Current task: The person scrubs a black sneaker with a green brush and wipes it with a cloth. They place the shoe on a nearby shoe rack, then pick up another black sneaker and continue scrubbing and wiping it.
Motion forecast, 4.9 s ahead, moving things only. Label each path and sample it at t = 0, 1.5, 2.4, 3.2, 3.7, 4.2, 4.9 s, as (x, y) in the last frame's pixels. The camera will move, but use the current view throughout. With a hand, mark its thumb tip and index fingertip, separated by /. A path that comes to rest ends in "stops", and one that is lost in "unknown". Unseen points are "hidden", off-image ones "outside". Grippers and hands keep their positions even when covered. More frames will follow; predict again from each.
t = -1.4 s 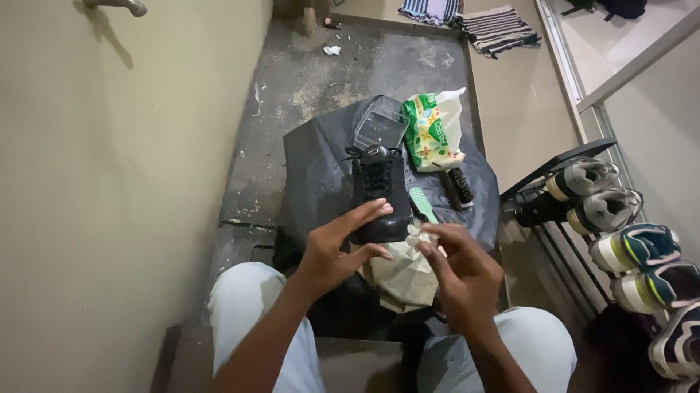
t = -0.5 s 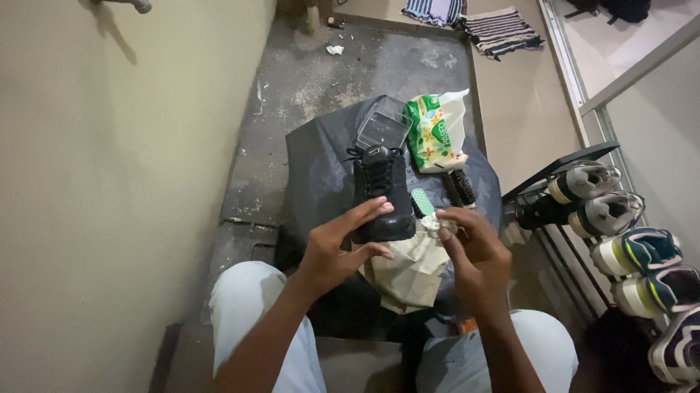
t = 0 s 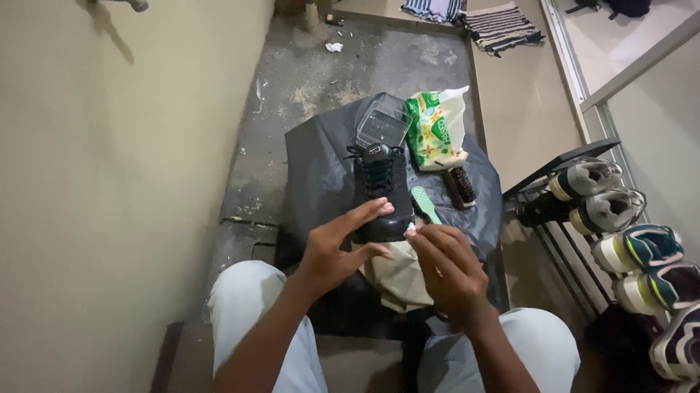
crumpled white tissue: (410, 230) (421, 228) (439, 222) (401, 244) (406, 234) (381, 249) (418, 178)
left hand: (392, 248)/(382, 196) (388, 242)/(383, 197) (388, 243)/(383, 198) (392, 251)/(391, 217) (391, 251)/(389, 216) (388, 244)/(397, 219) (404, 250)/(401, 219)
right hand: (411, 240)/(406, 233) (429, 227)/(424, 222) (446, 228)/(441, 205) (412, 251)/(411, 239) (413, 243)/(413, 231) (400, 255)/(390, 248) (448, 206)/(455, 188)

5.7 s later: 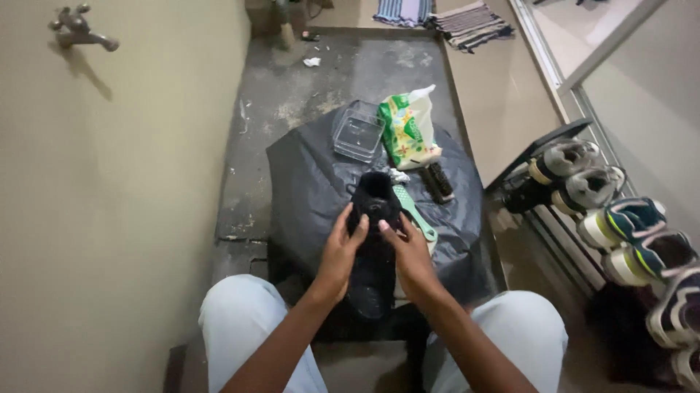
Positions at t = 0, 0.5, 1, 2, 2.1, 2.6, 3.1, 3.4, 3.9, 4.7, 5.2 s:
black sneaker: (373, 246) (390, 233) (425, 283) (623, 280) (661, 297) (676, 292) (591, 254) (555, 249) (547, 243) (524, 237) (517, 238)
left hand: (371, 215)/(352, 201) (373, 231)/(352, 214) (388, 251)/(377, 203) (551, 291)/(552, 264) (578, 307)/(582, 281) (628, 304)/(633, 281) (554, 265)/(564, 249) (522, 262)/(524, 249) (526, 242)/(525, 235) (530, 218)/(530, 215) (524, 216)/(524, 222)
right hand: (372, 218)/(389, 205) (366, 240)/(400, 206) (440, 311)/(405, 232) (582, 328)/(675, 301) (604, 341)/outside (643, 332)/outside (573, 290)/(614, 270) (544, 281)/(572, 269) (546, 254)/(566, 253) (550, 228)/(553, 246) (536, 253)/(537, 256)

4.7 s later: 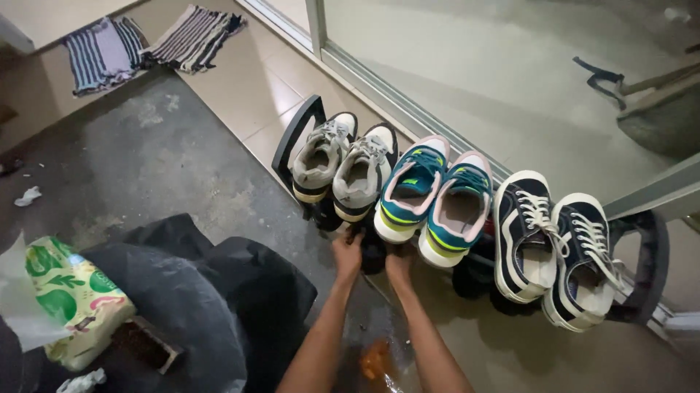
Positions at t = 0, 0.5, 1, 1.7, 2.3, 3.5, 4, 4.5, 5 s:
black sneaker: (373, 251) (372, 247) (374, 206) stops
black sneaker: (326, 216) (326, 216) (326, 216) (336, 222) (334, 226) (212, 326) outside outside outside
left hand: (363, 229)/(362, 225) (360, 224)/(365, 229) (347, 227)/(350, 225) (324, 208)/(318, 210) (322, 208)/(315, 203) (228, 343)/(213, 345) outside outside outside
right hand: (386, 228)/(406, 235) (398, 251)/(403, 248) (409, 260)/(418, 253) (356, 238)/(356, 242) (354, 224)/(354, 232) (250, 338)/(245, 343) outside/(233, 385) outside outside

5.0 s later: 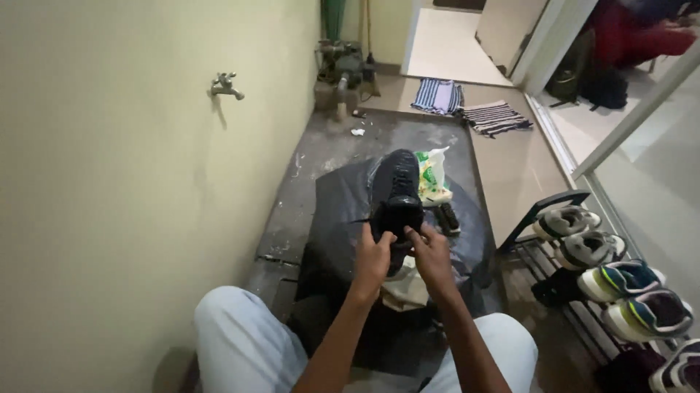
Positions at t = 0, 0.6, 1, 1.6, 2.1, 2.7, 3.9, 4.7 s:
black sneaker: (397, 205) (380, 201) (367, 191) (369, 193) (373, 191) (374, 190) stops
green brush: (442, 189) (442, 189) (442, 189) (442, 189) (442, 189) (442, 167) (381, 95) (429, 137)
beige cloth: (407, 286) (407, 286) (427, 224) (417, 225) (428, 216) (423, 212) stops
left hand: (395, 233)/(371, 218) (377, 229)/(357, 220) (366, 210)/(346, 202) (356, 208)/(348, 203) (358, 207)/(352, 202) (357, 204)/(351, 200) (397, 216)/(387, 214) (380, 197)/(373, 208)
right hand: (402, 227)/(404, 224) (396, 223)/(391, 214) (393, 237)/(392, 213) (428, 212)/(426, 201) (408, 225)/(411, 209) (445, 192)/(447, 192) (408, 126)/(406, 119) (436, 198)/(436, 189)

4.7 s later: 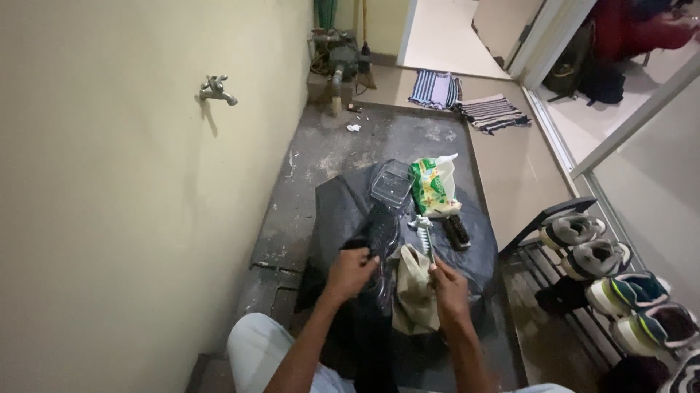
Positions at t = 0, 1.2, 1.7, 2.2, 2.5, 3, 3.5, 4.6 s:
green brush: (428, 245) (398, 283) (388, 272) (392, 266) (395, 306) (391, 309) (390, 220) (387, 211)
left hand: (377, 258)/(369, 269) (371, 267)/(372, 284) (370, 266)/(365, 284) stops
right hand: (433, 265)/(433, 254) (399, 318)/(401, 291) (390, 303)/(394, 278) (393, 296)/(396, 273) (399, 345)/(399, 316) (393, 348)/(396, 321) (390, 244)/(392, 226) (389, 233)/(389, 217)

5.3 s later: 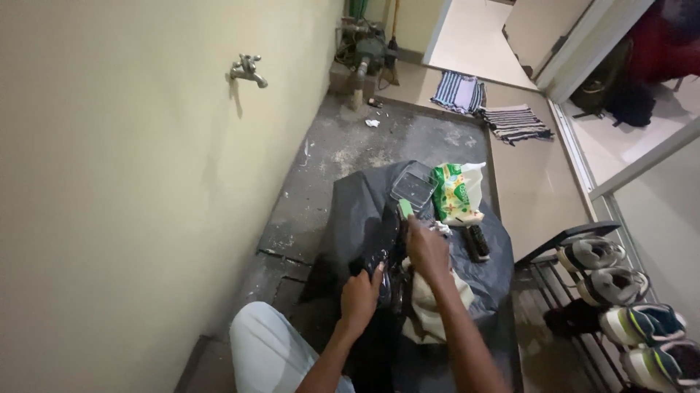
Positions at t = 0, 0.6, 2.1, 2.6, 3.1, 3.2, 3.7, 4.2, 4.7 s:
green brush: (407, 211) (408, 277) (412, 270) (409, 255) (403, 204) (408, 210) (413, 222) (401, 208) (390, 197)
right hand: (412, 230)/(408, 222) (407, 312)/(413, 284) (408, 303)/(415, 279) (406, 285)/(410, 263) (407, 214)/(405, 211) (412, 228)/(408, 225) (418, 244)/(418, 228) (405, 219)/(414, 240) (399, 206)/(401, 211)

